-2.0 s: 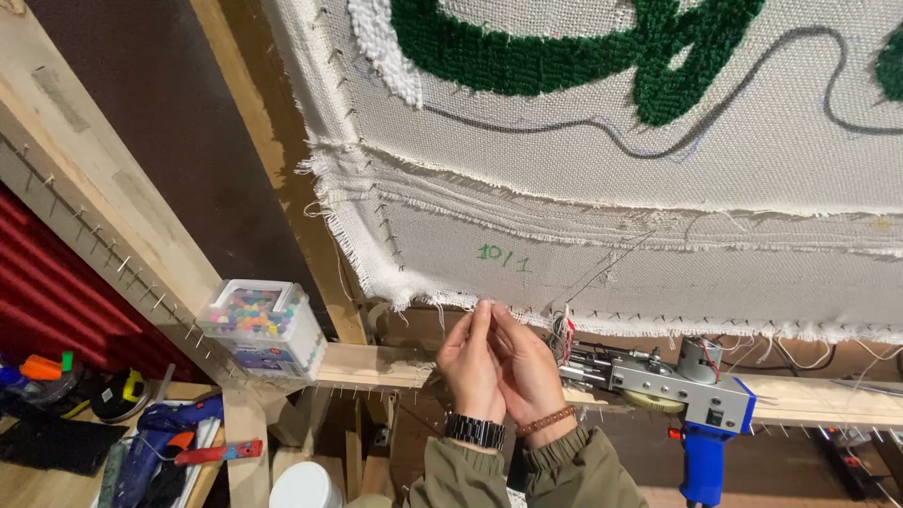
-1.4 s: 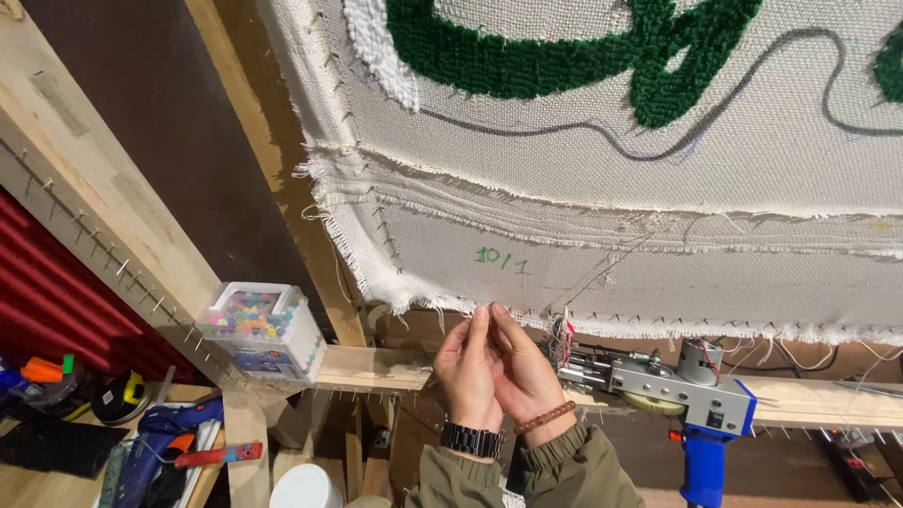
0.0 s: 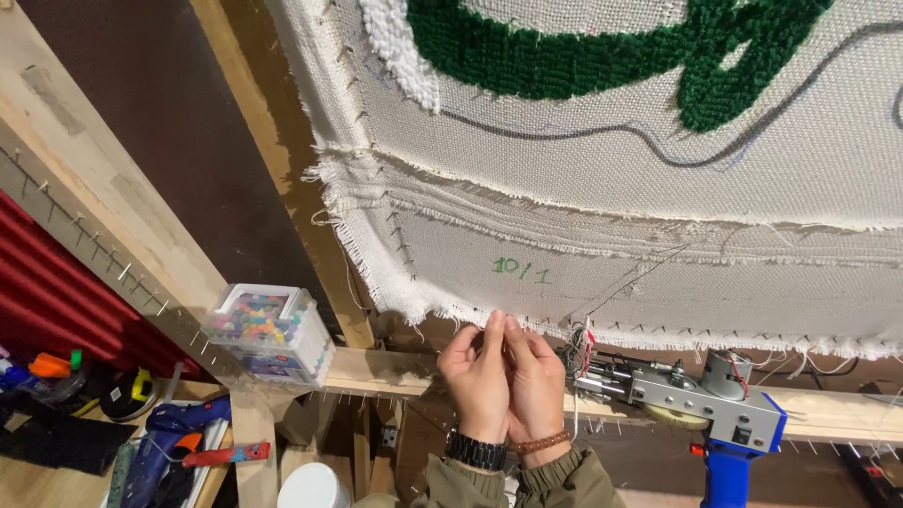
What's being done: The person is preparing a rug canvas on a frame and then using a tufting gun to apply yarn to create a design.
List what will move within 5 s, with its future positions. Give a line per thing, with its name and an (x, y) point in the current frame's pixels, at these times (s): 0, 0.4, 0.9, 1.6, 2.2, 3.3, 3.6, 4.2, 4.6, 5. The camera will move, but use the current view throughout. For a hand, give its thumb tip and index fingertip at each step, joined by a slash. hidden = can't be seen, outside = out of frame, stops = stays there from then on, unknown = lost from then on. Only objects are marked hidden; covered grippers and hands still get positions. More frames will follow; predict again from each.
white rug canvas with tufted design: (614, 162) (607, 167) (604, 168) (622, 165) (632, 165) (620, 172) (619, 177) (625, 177) (619, 179) (612, 182)
left hand: (499, 317)/(507, 338) (496, 320)/(498, 347) (500, 320)/(501, 344) (503, 316)/(501, 341) (516, 336)/(514, 320) (516, 340)/(520, 321) (447, 326)/(463, 303) (455, 318)/(465, 311) (452, 317)/(459, 305) (409, 317)/(416, 303)
right hand: (508, 325)/(500, 327) (506, 332)/(499, 331) (509, 334)/(502, 333) (512, 326)/(509, 339) (533, 333)/(523, 331) (528, 332)/(517, 341) (497, 338)/(485, 331) (483, 311)/(480, 325) (482, 309)/(480, 326) (471, 309)/(465, 326)

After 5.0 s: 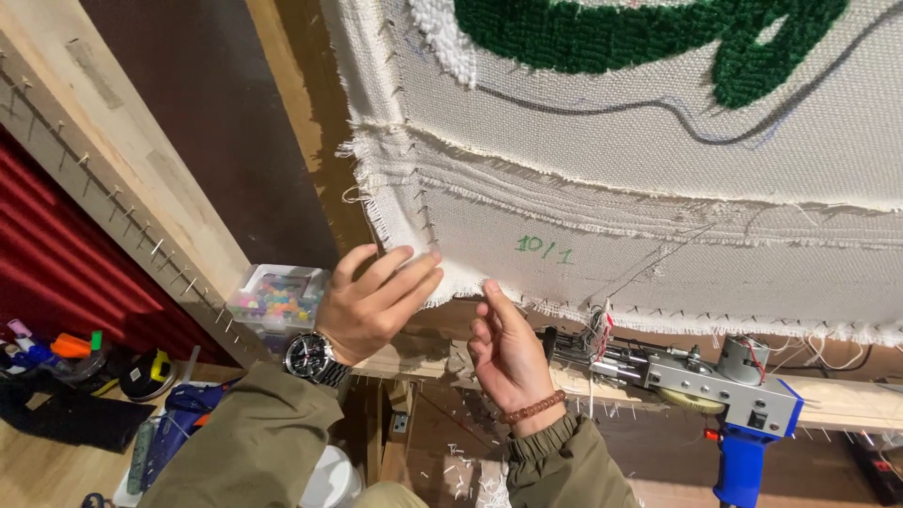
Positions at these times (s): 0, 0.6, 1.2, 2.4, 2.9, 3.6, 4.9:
white rug canvas with tufted design: (632, 155) (617, 156) (623, 150) (647, 149) (647, 135) (653, 111) (740, 27)
left hand: (432, 285)/(438, 273) (400, 263)/(410, 258) (452, 283)/(440, 285) (452, 273)/(443, 289) (471, 275)/(461, 298) (457, 273)/(441, 308) (454, 254)/(438, 284)
right hand: (490, 283)/(483, 300) (454, 268)/(447, 288) (452, 283)/(450, 302) (480, 269)/(473, 290) (468, 276)/(465, 297) (509, 193)/(536, 151) (483, 214)/(500, 137)

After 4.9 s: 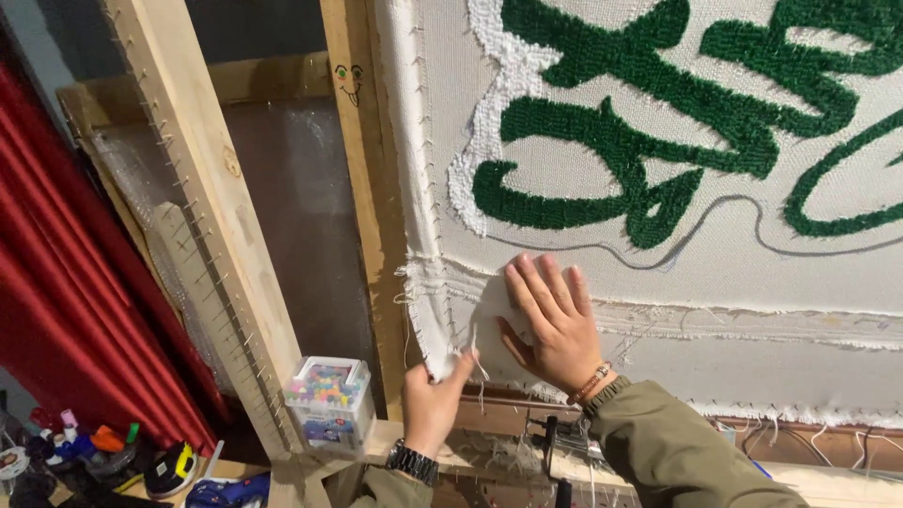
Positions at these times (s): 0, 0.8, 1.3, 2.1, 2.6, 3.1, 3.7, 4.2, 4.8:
white rug canvas with tufted design: (656, 205) (638, 227) (645, 230) (634, 251) (631, 254) (629, 259) (627, 264) (622, 263) (615, 269)
left hand: (473, 354)/(460, 380) (437, 316)/(417, 350) (437, 321)/(433, 341) (480, 383)/(449, 404) (480, 383)/(480, 398) (495, 393)/(474, 440) (493, 391)/(474, 436) (487, 389)/(466, 421) (483, 387)/(474, 432)
right hand: (497, 322)/(508, 269) (460, 390)/(468, 367) (465, 393)/(463, 385) (508, 405)/(498, 400) (501, 388)/(497, 391) (502, 399)/(492, 397) (525, 396)/(518, 396) (514, 398)/(512, 398) (512, 394)/(510, 403)

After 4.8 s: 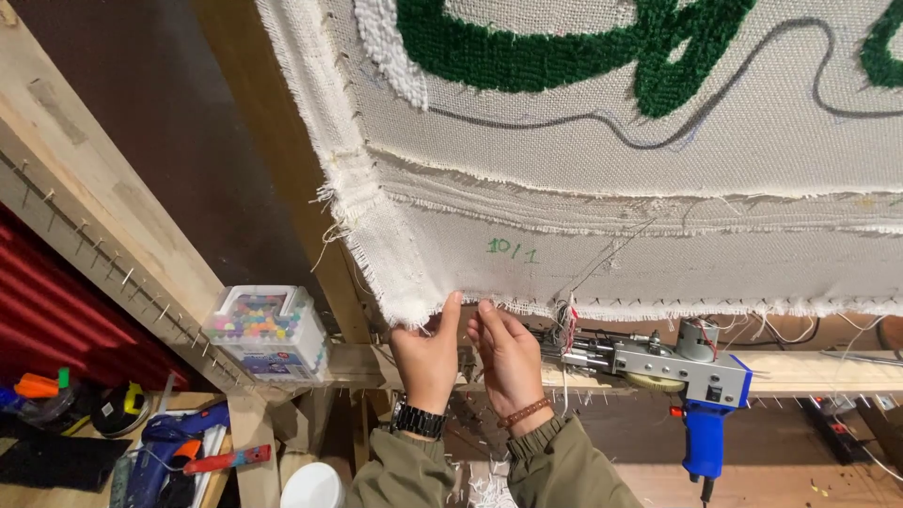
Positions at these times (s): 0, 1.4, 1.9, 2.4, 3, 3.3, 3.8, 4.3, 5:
white rug canvas with tufted design: (604, 150) outside outside outside outside outside outside outside hidden
left hand: (449, 299)/(441, 346) (441, 89)/outside outside unknown
right hand: (482, 303)/(481, 311) (505, 49)/outside outside unknown

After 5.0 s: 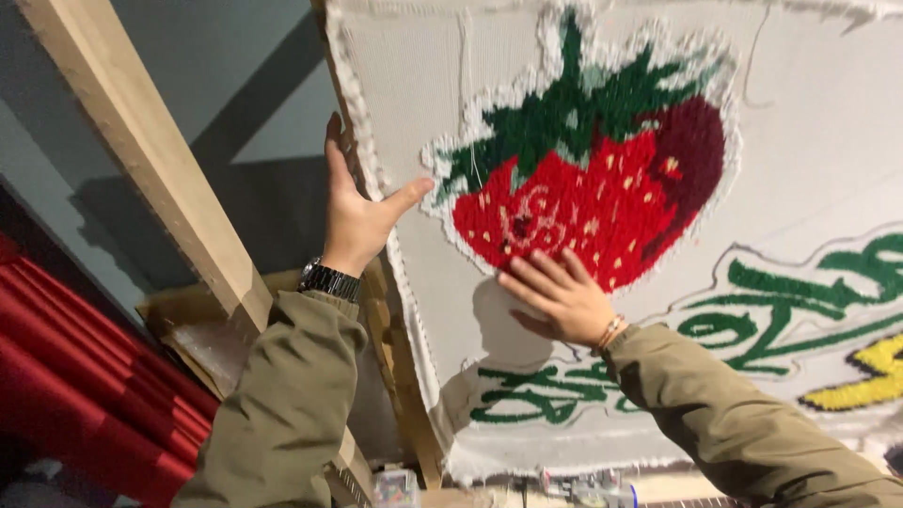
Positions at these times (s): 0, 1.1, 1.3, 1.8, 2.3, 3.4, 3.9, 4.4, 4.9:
white rug canvas with tufted design: (649, 233) (615, 291) (603, 293) (577, 306) hidden (560, 349) (553, 389) (551, 408) (548, 407)
left hand: (422, 191)/(333, 132) (437, 230)/(370, 226) (436, 228)/(381, 232) (437, 230)/(389, 237) unknown
right hand: (512, 310)/(496, 278) (515, 411)/(497, 373) (516, 432)/(492, 403) (507, 449)/(485, 416) (506, 461)/(487, 429) (500, 461)/(491, 439) (491, 455)/(489, 440) (488, 454)/(488, 443) (484, 449)/(485, 440)

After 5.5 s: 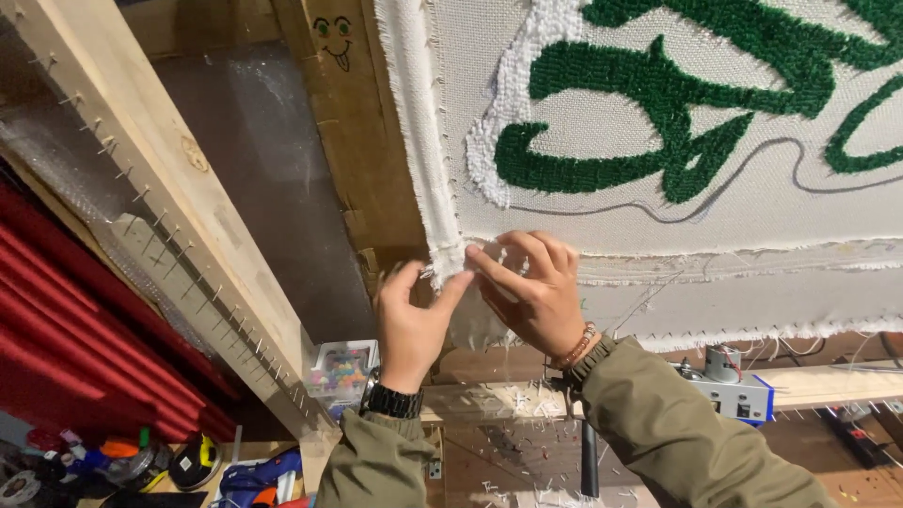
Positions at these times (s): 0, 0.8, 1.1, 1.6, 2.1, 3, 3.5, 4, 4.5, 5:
white rug canvas with tufted design: (656, 169) (647, 165) (636, 161) (645, 182) (655, 188) (657, 181) (642, 181) (639, 194) (652, 195) (644, 195)
left hand: (467, 274)/(443, 285) (443, 247)/(438, 263) (446, 247)/(440, 267) (453, 247)/(438, 271) (466, 267)/(456, 275) (459, 264)/(450, 275) (454, 259)/(451, 262) (455, 272)/(453, 279) (469, 289)/(469, 311) (462, 285)/(461, 310)
right hand: (486, 275)/(473, 255) (480, 243)/(471, 243) (472, 239)/(472, 240) (484, 264)/(477, 263) (480, 267)/(476, 265) (479, 267)/(475, 265) (475, 251)/(471, 250) (479, 263)/(473, 264) (476, 264)/(468, 265) (472, 265)/(467, 265)

